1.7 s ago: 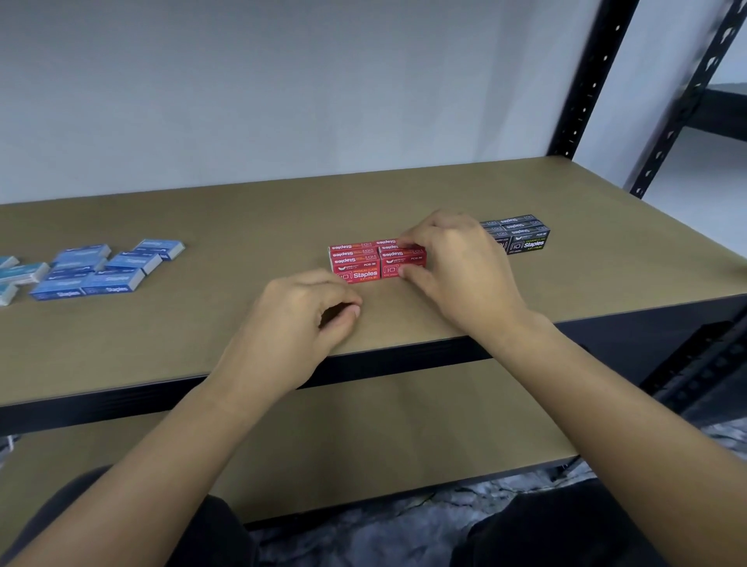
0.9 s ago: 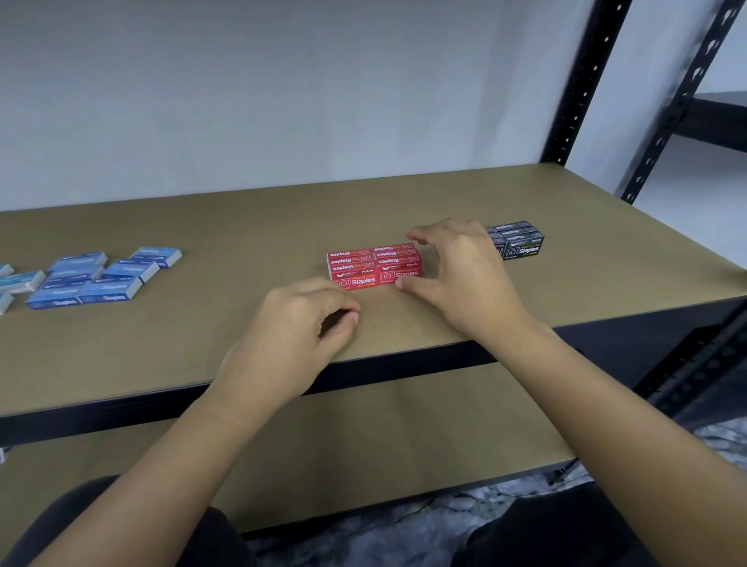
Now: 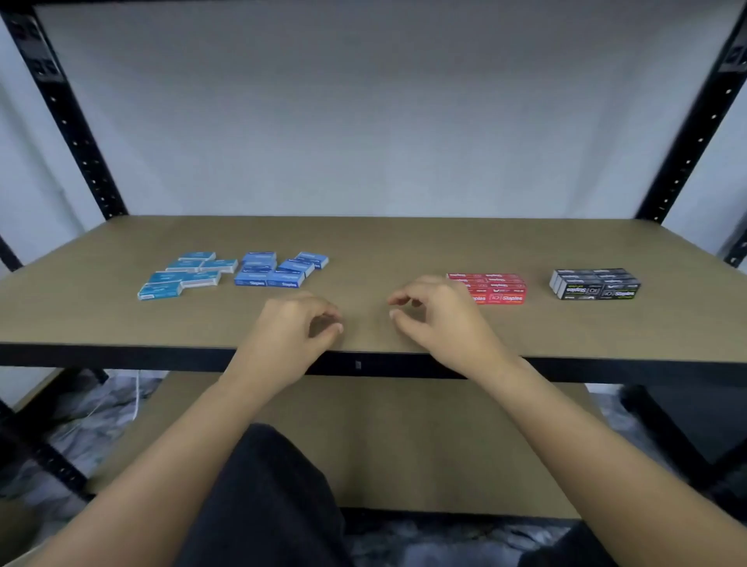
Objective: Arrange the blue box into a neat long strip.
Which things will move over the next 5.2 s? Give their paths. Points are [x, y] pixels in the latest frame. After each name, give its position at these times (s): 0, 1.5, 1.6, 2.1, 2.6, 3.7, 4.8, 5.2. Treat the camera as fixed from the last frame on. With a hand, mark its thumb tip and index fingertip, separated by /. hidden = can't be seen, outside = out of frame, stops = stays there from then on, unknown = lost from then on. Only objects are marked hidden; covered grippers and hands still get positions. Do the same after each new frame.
blue staple box: [285, 278] [378, 286] [380, 285] [392, 281] [402, 282] stops
blue staple box: [296, 268] [296, 268] [296, 268] [296, 268] [296, 268] hidden [341, 297] [360, 305]
left hand: [337, 328]/[342, 321] [380, 301]/[382, 276] [384, 296]/[385, 275] [398, 287]/[401, 271] [407, 285]/[409, 275] [336, 280]/[340, 262] [346, 306]/[349, 265] [360, 313]/[362, 294]
right hand: [395, 312]/[390, 303] [432, 326]/[424, 321] [438, 322]/[428, 321] [436, 320]/[432, 319] [431, 354]/[442, 320] [428, 351]/[442, 320] stops

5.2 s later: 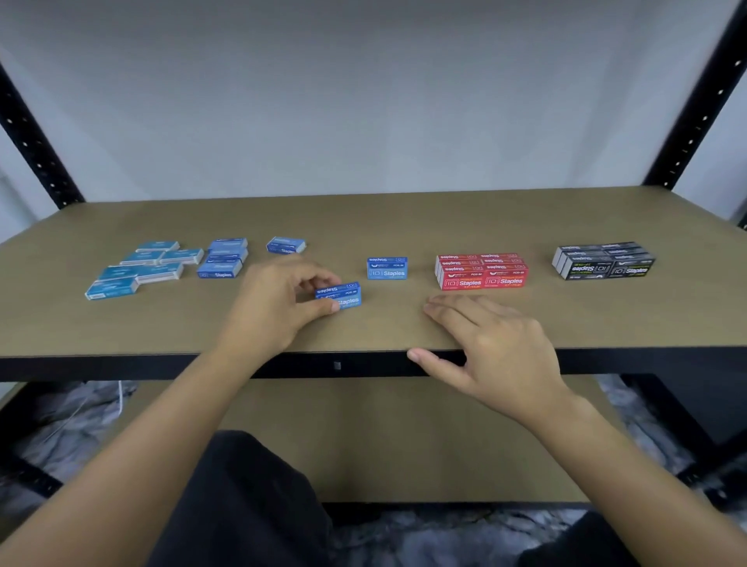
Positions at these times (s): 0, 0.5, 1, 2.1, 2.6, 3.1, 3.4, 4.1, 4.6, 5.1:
blue staple box: [338, 296] [394, 279] [391, 275] stops
blue staple box: [286, 246] [286, 246] [286, 246] [288, 248] [295, 261] [359, 309] [360, 305] [369, 310] [370, 303] [382, 297]
left hand: [339, 305]/[340, 284] [384, 278]/[386, 267] [379, 272]/[381, 263] [262, 256]/[288, 247] [298, 274]/[300, 250] [355, 290]/[361, 294] [346, 287]/[358, 282] [349, 289]/[356, 279] [386, 329]/[361, 294] [370, 304]/[382, 278]
right hand: [415, 344]/[434, 310] [415, 343]/[434, 308] [414, 344]/[433, 308] [359, 339]/[378, 318] [367, 343]/[381, 321] [422, 336]/[428, 318] stops

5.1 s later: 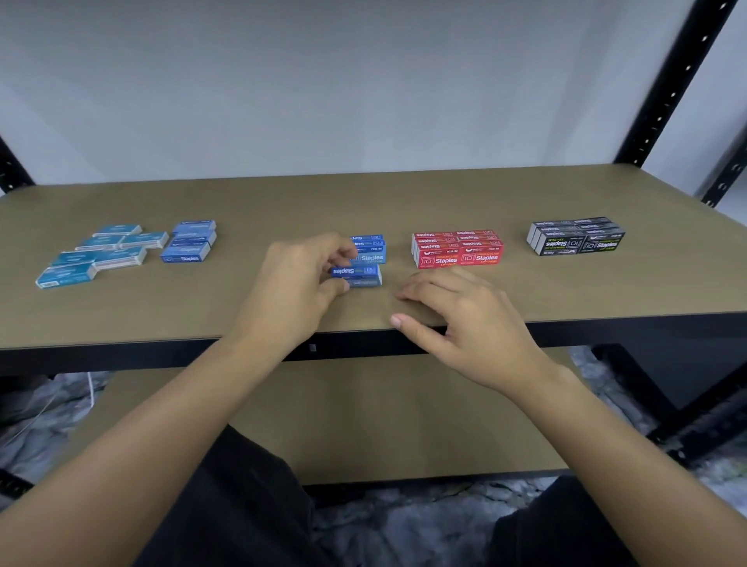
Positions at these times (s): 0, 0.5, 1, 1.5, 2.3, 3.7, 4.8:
blue staple box: [356, 276] [370, 261] [365, 258] stops
blue staple box: [184, 254] [184, 254] [184, 254] [184, 254] [184, 254] [184, 254] [156, 274]
left hand: [345, 284]/[356, 257] [360, 260]/[361, 248] [376, 264]/[364, 223] [374, 263]/[366, 233] [366, 262]/[358, 234] [158, 270]/[171, 245] [151, 286]/[140, 246]
right hand: [399, 314]/[404, 297] [399, 313]/[405, 296] [400, 312]/[406, 297] [400, 314]/[406, 297] [399, 314]/[405, 299] [213, 284]/[232, 279] [207, 250]/[209, 249]

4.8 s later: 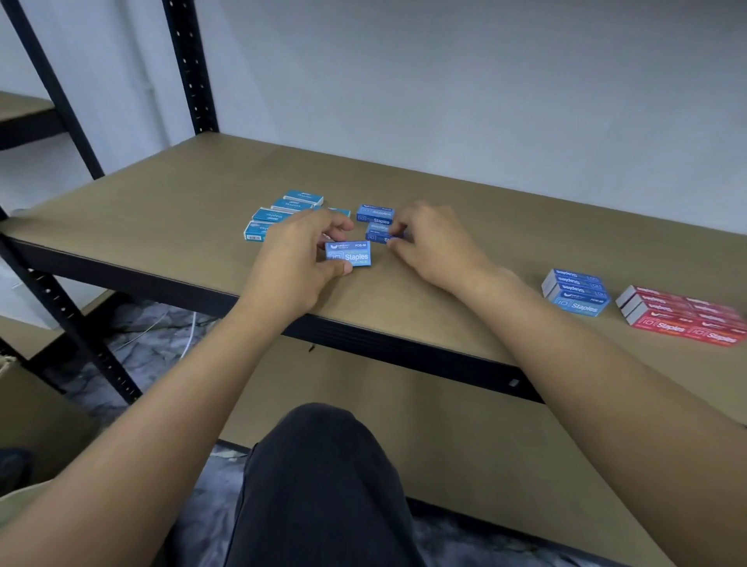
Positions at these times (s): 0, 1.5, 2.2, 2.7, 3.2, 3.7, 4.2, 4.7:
blue staple box: [348, 254] [404, 260] [419, 256] [431, 258] [437, 262] [440, 264] [490, 287] [523, 284]
blue staple box: [381, 233] [473, 274] [497, 264] [515, 270] [520, 272] [518, 273] [519, 267] [519, 267]
left hand: [348, 267]/[350, 225] [407, 265]/[423, 245] [429, 261]/[437, 245] [440, 263]/[449, 248] [448, 266]/[459, 252] [451, 268]/[462, 253] [499, 289]/[505, 277] [523, 279]/[533, 270]
right hand: [396, 241]/[395, 241] [479, 254]/[497, 260] [507, 269]/[512, 257] [528, 275]/[531, 261] [535, 272]/[537, 263] [536, 270]/[537, 260] [595, 350]/[588, 350] [602, 348]/[584, 344]

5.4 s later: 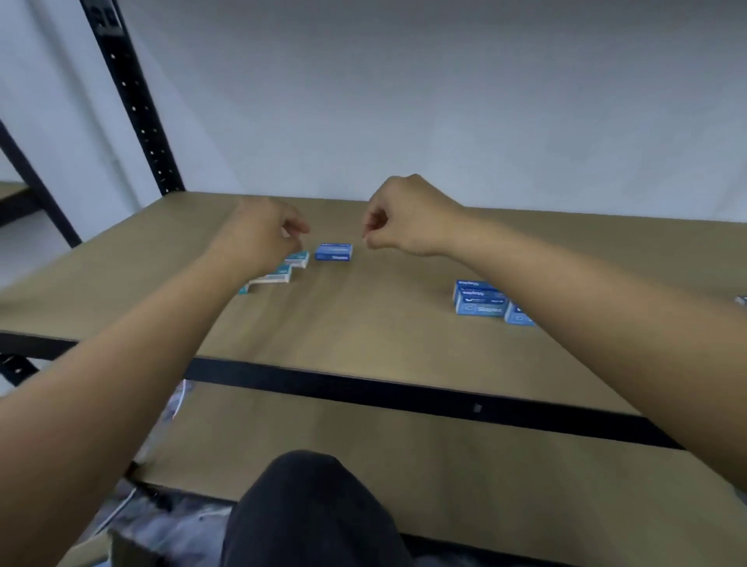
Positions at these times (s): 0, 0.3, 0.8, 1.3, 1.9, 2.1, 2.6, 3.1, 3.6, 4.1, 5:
blue staple box: [334, 251] [332, 249] [361, 249] [536, 308] [505, 342] [502, 340] [489, 329] [491, 339] [480, 330] [477, 327] [476, 308]
left hand: [293, 243]/[304, 229] [314, 258]/[316, 258] [328, 291]/[330, 296] [421, 320]/[430, 313] stops
right hand: [374, 233]/[367, 235] [339, 246]/[342, 240] [361, 254]/[346, 236] [530, 312]/[522, 282] [521, 352]/[512, 331] [516, 344]/[507, 324] [507, 335]/[494, 317] [494, 339]/[453, 283] [476, 328]/[451, 304] [491, 330]/[486, 313] [490, 312]/[487, 290]

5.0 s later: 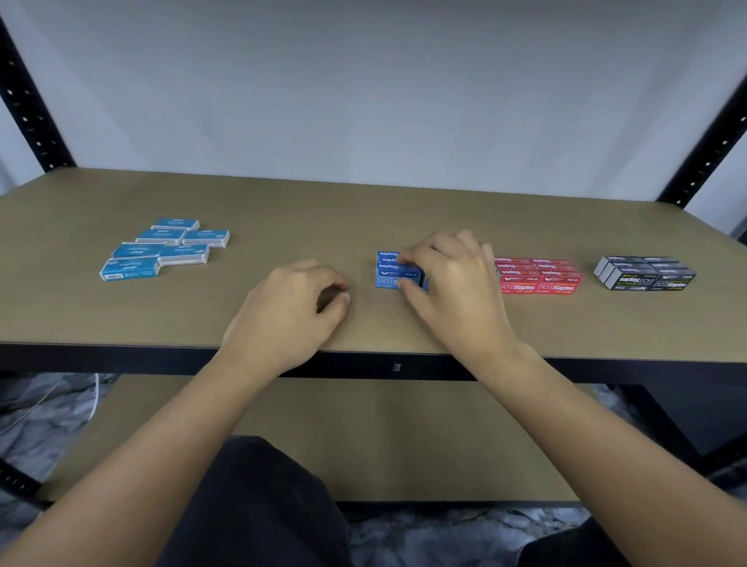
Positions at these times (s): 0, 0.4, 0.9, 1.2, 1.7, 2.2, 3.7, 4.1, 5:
teal staple box: [207, 237] [207, 237] [207, 237] [207, 237] [211, 238] [278, 244] [298, 251] stops
teal staple box: [183, 254] [183, 254] [183, 254] [183, 254] [189, 256] [229, 251] [252, 248] stops
teal staple box: [175, 223] [175, 223] [175, 223] [175, 223] [175, 223] [175, 223] [175, 223] [182, 225] [214, 182]
teal staple box: [160, 236] [160, 236] [160, 236] [160, 236] [160, 236] [160, 236] [160, 236] [163, 236] [153, 200]
left hand: [344, 292]/[348, 285] [324, 286]/[340, 276] [225, 304]/[236, 295] [157, 255]/[167, 242] [174, 250]/[186, 235] [226, 264]/[227, 236] [118, 231]/[129, 224] [157, 225]/[156, 224] [157, 207]/[150, 188]
right hand: [408, 280]/[404, 260] [446, 259]/[428, 240] [315, 254]/[307, 250] [236, 238]/[228, 245] [218, 241]/[224, 234] [283, 247]/[282, 233] [205, 218]/[203, 214] [176, 220]/[181, 215] [225, 194]/[224, 172]

